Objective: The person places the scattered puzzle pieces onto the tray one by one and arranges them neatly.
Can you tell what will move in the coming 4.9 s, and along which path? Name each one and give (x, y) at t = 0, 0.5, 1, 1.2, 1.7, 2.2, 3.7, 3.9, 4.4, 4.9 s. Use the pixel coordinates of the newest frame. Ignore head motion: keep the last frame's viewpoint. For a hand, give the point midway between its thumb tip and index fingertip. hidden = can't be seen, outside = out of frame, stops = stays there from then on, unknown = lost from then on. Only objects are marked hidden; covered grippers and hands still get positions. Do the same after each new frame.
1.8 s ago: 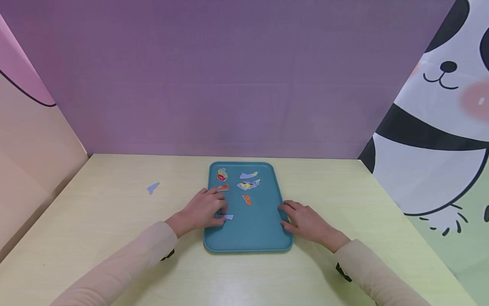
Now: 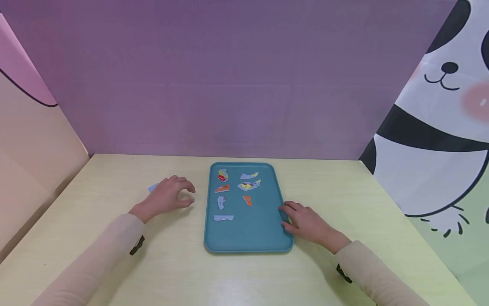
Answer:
light blue tapered puzzle piece: (152, 188) (152, 188) (152, 188) (152, 188) (154, 187) (154, 187) (159, 187) (162, 188) (172, 189) (187, 192)
left hand: (205, 196) (186, 190) (173, 187) (170, 187) (165, 189) (165, 189) (170, 189) (173, 190) (183, 191) (196, 194)

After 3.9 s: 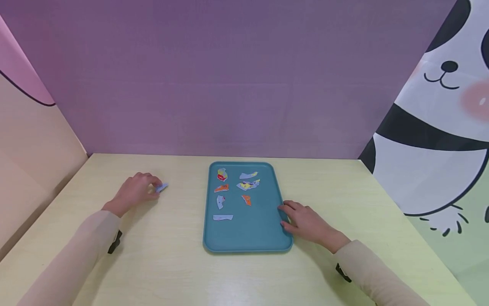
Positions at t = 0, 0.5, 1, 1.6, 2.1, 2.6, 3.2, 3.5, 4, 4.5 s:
light blue tapered puzzle piece: (161, 188) (171, 189) (186, 191) (206, 198) (224, 207) (242, 213) (252, 214) (253, 214) (253, 213) hidden
left hand: (172, 189) (182, 191) (195, 193) (214, 199) (232, 208) (248, 211) (258, 213) stops

